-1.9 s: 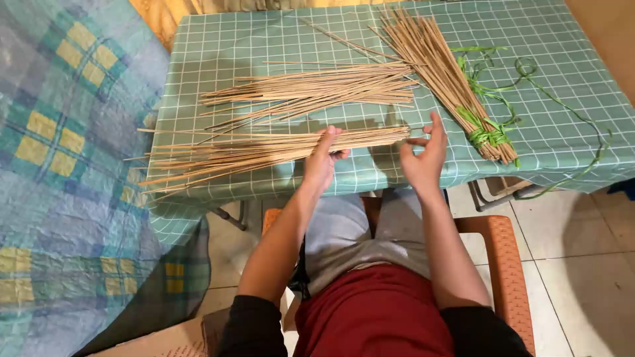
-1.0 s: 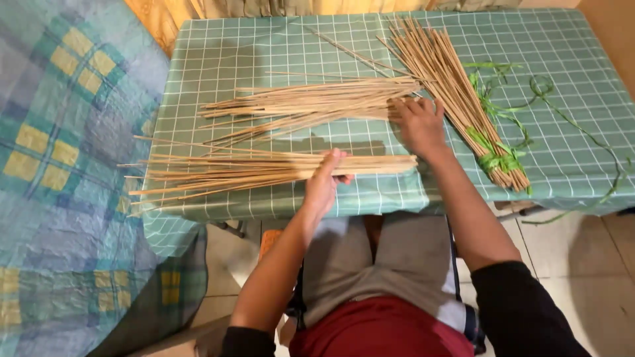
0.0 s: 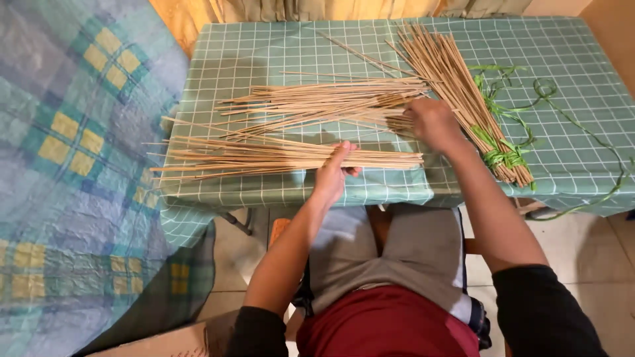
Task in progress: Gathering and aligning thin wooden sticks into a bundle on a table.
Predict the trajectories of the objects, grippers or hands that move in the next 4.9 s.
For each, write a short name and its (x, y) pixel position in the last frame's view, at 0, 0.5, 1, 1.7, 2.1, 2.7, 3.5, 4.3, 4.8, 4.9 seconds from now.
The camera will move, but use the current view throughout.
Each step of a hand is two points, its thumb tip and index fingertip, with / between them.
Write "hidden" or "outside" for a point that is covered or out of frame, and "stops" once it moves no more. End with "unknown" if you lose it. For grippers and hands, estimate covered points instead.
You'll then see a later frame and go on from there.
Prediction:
untied bundle of thin wooden sticks: (293, 156) (282, 154) (286, 155) (307, 172) (302, 172) (281, 158) (286, 155) (287, 158) (292, 158) (294, 161)
thin wooden stick: hidden hidden hidden hidden hidden hidden (359, 130) (389, 125) (431, 141) (420, 141)
left hand: (345, 144)/(352, 147) (346, 144)/(349, 137) (337, 144)/(343, 148) (346, 147)/(356, 152) (347, 150)/(358, 141) (331, 147)/(339, 138) (344, 154)/(353, 151) (341, 152)/(349, 150) (343, 150)/(355, 151) (342, 149)/(352, 138)
right hand: (412, 117)/(409, 114) (386, 159)/(373, 152) (393, 155)/(417, 134) (408, 140)/(413, 129) (435, 143)/(412, 145) (426, 141)/(419, 127) (419, 147)/(418, 147) (488, 136)/(485, 134) (538, 150)/(534, 154) (521, 148)/(521, 152)

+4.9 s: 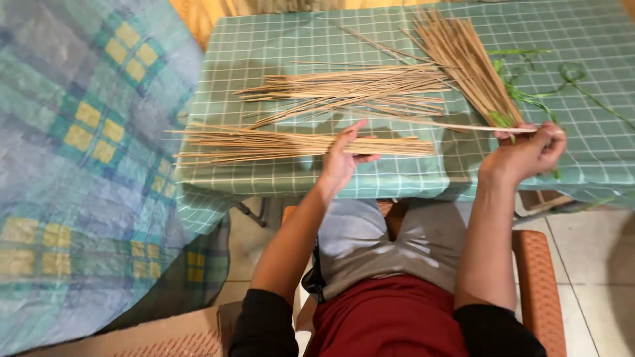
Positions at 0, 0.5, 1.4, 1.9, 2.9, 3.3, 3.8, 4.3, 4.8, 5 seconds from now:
untied bundle of thin wooden sticks: (306, 145) (301, 145) (299, 144) (298, 145) (298, 143) (299, 146) (298, 144) (297, 144) (293, 143) (291, 142)
thin wooden stick: (437, 124) (387, 131) hidden hidden hidden hidden hidden hidden hidden hidden
thin wooden stick: hidden hidden hidden hidden hidden hidden hidden hidden (377, 98) (384, 126)
left hand: (355, 132)/(365, 121) (351, 130)/(364, 129) (353, 136)/(364, 139) (352, 137)/(363, 140) (352, 132)/(360, 126) (350, 134)/(361, 134) (354, 136)/(363, 134) (351, 135)/(359, 133) (351, 133)/(359, 126) (355, 132)/(356, 112)
right hand: (546, 128)/(546, 132) (469, 119)/(483, 122) (424, 142)/(428, 139) (452, 150)/(452, 126) (469, 123)/(501, 126) (434, 137)/(418, 133) (421, 128)/(412, 112) (390, 112)/(391, 111) (406, 101)/(398, 97) (407, 127)/(399, 125)

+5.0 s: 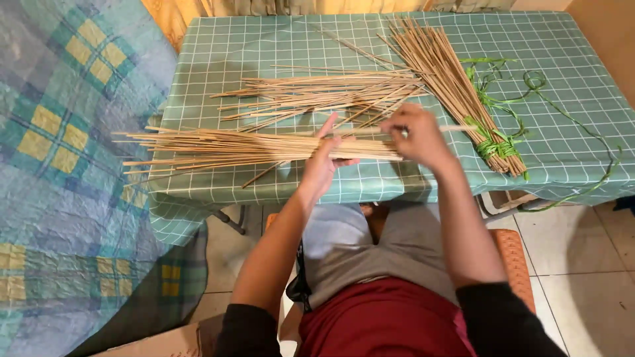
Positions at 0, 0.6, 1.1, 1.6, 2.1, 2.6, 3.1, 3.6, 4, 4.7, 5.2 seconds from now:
thin wooden stick: hidden hidden hidden hidden hidden hidden hidden (339, 111) (362, 119) (353, 138) hidden
left hand: (339, 137)/(339, 117) (340, 140)/(335, 138) (332, 133)/(334, 138) (312, 126)/(316, 133) (317, 127)/(326, 135) (321, 130)/(328, 137) (334, 134)/(339, 141) (334, 135)/(340, 143) (337, 134)/(343, 125) (343, 138)/(348, 132) (318, 127)/(322, 134)
right hand: (390, 132)/(382, 129) (394, 139)/(386, 137) (384, 146)/(388, 138) (423, 128)/(442, 107) (428, 127)/(469, 109) (419, 131)/(414, 132) (402, 126)/(391, 100) (387, 118)/(387, 116) (412, 122)/(405, 123) (396, 140)/(389, 139) (425, 132)/(435, 109)

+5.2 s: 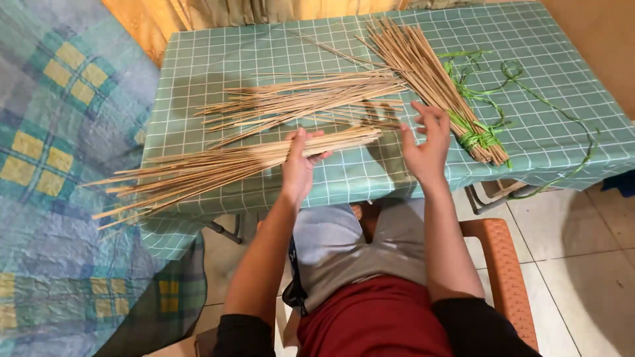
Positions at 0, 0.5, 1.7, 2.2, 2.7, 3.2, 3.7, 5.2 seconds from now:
untied bundle of thin wooden sticks: (246, 160) (248, 164) (255, 150) (267, 151) (233, 154) (253, 144) (261, 154) (262, 151)
thin wooden stick: hidden hidden (346, 115) (349, 118) (354, 121) (363, 121) (415, 119) (343, 140)
left hand: (299, 131)/(304, 138) (303, 132)/(306, 137) (322, 133)/(322, 139) (323, 134)/(325, 142) (289, 130)/(293, 136) (318, 131)/(319, 139) (321, 138)/(328, 141) (318, 133)/(325, 136)
right hand: (404, 128)/(412, 105) (387, 142)/(396, 112) (391, 129)/(393, 115) (400, 129)/(392, 128) (406, 134)/(395, 130) (416, 127)/(416, 124) (511, 106)/(506, 113) (415, 128)/(429, 128)

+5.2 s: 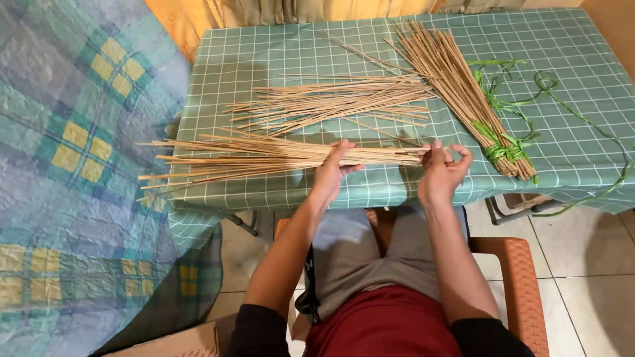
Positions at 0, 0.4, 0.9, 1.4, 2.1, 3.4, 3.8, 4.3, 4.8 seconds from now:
thin wooden stick: hidden hidden hidden hidden (382, 131) (389, 127) (414, 142) (386, 141) (367, 141)
right hand: (442, 143)/(456, 145) (429, 143)/(435, 146) (422, 143)/(419, 144) (405, 147)/(411, 133) (429, 131)/(430, 126) (450, 137)/(454, 140) (515, 136)/(510, 141) (483, 133)/(482, 141) (462, 137)/(462, 143)

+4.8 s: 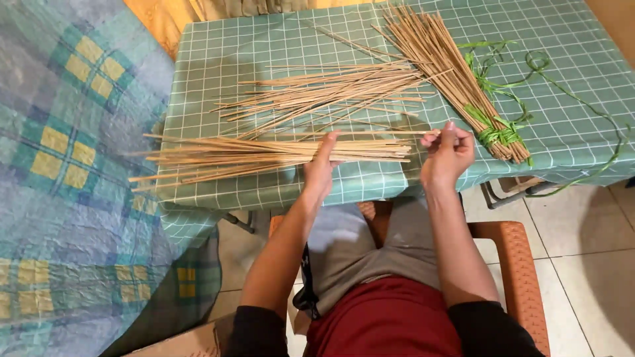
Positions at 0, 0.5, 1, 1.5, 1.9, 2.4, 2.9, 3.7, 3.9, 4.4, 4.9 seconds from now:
untied bundle of thin wooden sticks: (278, 154) (277, 154) (279, 153) (249, 137) (255, 141) (250, 153) (266, 149) (255, 150) (259, 150) (286, 144) (294, 140)
green plastic string: (487, 61) (487, 61) (487, 61) (487, 61) (487, 61) (487, 61) (497, 43) outside (414, 77) (370, 120) (376, 130)
left hand: (331, 135)/(338, 130) (327, 136)/(332, 135) (347, 139)/(352, 142) (350, 149)/(348, 150) (353, 146)/(359, 152) (351, 149)/(352, 154) (341, 146)/(347, 152) (343, 144)/(353, 145) (335, 142)/(345, 136) (334, 145)/(343, 153) (350, 156)/(355, 165)
right hand: (454, 123)/(454, 129) (433, 125)/(425, 138) (371, 173)/(358, 133) (371, 170)/(371, 159) (364, 176)/(362, 144) (370, 173)/(352, 123) (470, 59)/(470, 54) (448, 24)/(433, 2) (392, 115)/(382, 88) (387, 164)/(377, 157) (412, 124)/(409, 122)

